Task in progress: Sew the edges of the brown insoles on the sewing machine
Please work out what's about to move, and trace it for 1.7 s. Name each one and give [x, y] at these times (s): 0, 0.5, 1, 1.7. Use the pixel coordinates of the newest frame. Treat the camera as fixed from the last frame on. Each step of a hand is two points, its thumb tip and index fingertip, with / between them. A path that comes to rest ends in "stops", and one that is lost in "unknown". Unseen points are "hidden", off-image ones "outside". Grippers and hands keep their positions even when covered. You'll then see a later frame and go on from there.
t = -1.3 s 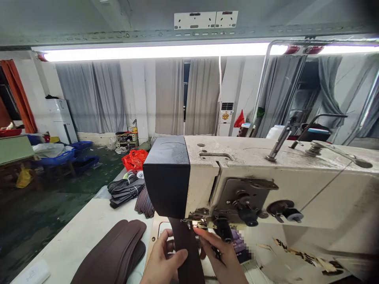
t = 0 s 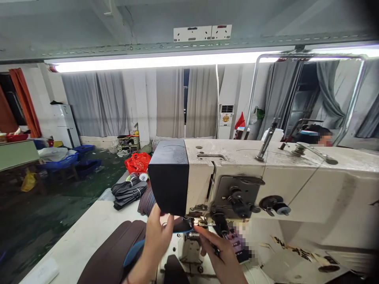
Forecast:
brown insole: [145, 241] [178, 254] [187, 255] [179, 242]
left hand: [181, 222]/[178, 227] [188, 245]/[180, 235] [194, 263]/[186, 242] [186, 241]/[179, 220]

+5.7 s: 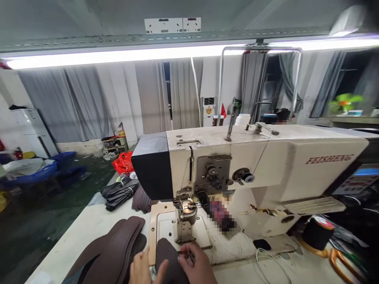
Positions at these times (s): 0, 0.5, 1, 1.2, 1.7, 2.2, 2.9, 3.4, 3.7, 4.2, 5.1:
brown insole: [169, 264] [171, 252] [178, 234] [177, 233] [177, 234] [173, 229] [179, 227] [178, 219] [176, 213] [171, 211] [153, 224]
small dark thread snips: [189, 256] [195, 246] [201, 233] [204, 228] [204, 224] stops

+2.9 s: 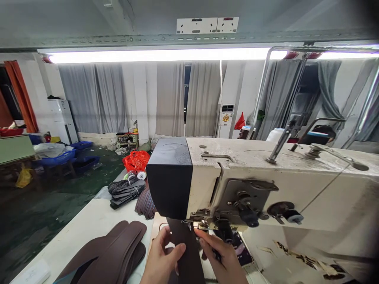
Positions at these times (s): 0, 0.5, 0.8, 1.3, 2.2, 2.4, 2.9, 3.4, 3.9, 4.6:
brown insole: [186, 251] [186, 240] [184, 232] [179, 228] [158, 241] [162, 258] [182, 260] [187, 259] [183, 257] [182, 242]
left hand: [184, 240]/[180, 230] [186, 242]/[180, 223] [186, 231]/[179, 223] [184, 228]/[178, 221] [180, 228]/[180, 209] [185, 236]/[185, 231] [191, 239]/[184, 236] [195, 263]/[186, 246] [191, 262]/[181, 239] [188, 238]/[176, 221]

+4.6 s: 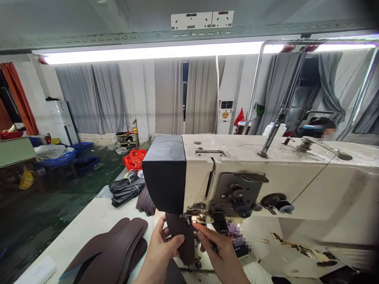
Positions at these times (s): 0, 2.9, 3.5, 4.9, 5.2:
brown insole: [181, 236] [108, 251] stops
brown insole: [174, 274] [183, 259] [178, 248] [185, 245] [184, 238]
small dark thread snips: [214, 247] [219, 267] [215, 246] stops
left hand: [186, 232]/[175, 216] [187, 233]/[188, 227] [185, 269]/[187, 247] [190, 236]/[185, 226] [188, 240]/[183, 226]
right hand: [199, 234]/[192, 225] [204, 249]/[196, 235] [201, 236]/[192, 225] stops

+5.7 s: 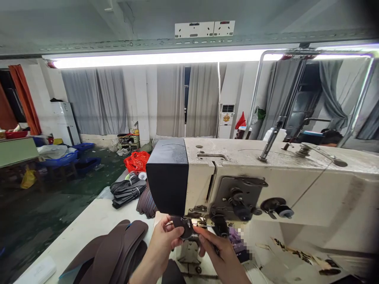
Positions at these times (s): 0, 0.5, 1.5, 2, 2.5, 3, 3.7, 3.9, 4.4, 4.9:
brown insole: [181, 226] [177, 225] [186, 255] [183, 253] [180, 243] [182, 227] [181, 219] [180, 219] [107, 255] [107, 255]
brown insole: [172, 273] [172, 273] [172, 273] [172, 273] [172, 273] [172, 273] [172, 273] [172, 273] outside [178, 283]
small dark thread snips: [216, 249] [215, 250] [215, 250] [216, 250] [215, 250] [215, 249] [207, 271] [205, 277] outside [201, 283]
left hand: [186, 227]/[181, 220] [180, 224]/[176, 228] [192, 256]/[185, 244] [189, 258]/[181, 234] [185, 238]/[180, 221] [187, 223]/[179, 217] [184, 210]/[180, 210] [176, 204]/[175, 204] [94, 270]/[93, 253] [174, 273]/[170, 262]

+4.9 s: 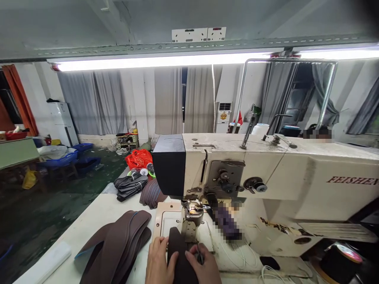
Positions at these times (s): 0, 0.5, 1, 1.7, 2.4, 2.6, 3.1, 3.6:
brown insole: [180, 257] [184, 234] [181, 225] [178, 221] [182, 220] [185, 221] [184, 212] [169, 207]
small dark thread snips: [200, 256] [220, 244] [212, 229] stops
left hand: [176, 249]/[173, 242] [185, 217]/[185, 216] [188, 230]/[185, 217] [184, 233]/[180, 214] [188, 216]/[181, 207] [188, 217]/[181, 209] [186, 220]/[181, 206] unknown
right hand: [186, 248]/[191, 258] [205, 230]/[201, 224] [201, 223]/[193, 213] [202, 223]/[194, 214] [199, 222]/[193, 213] stops

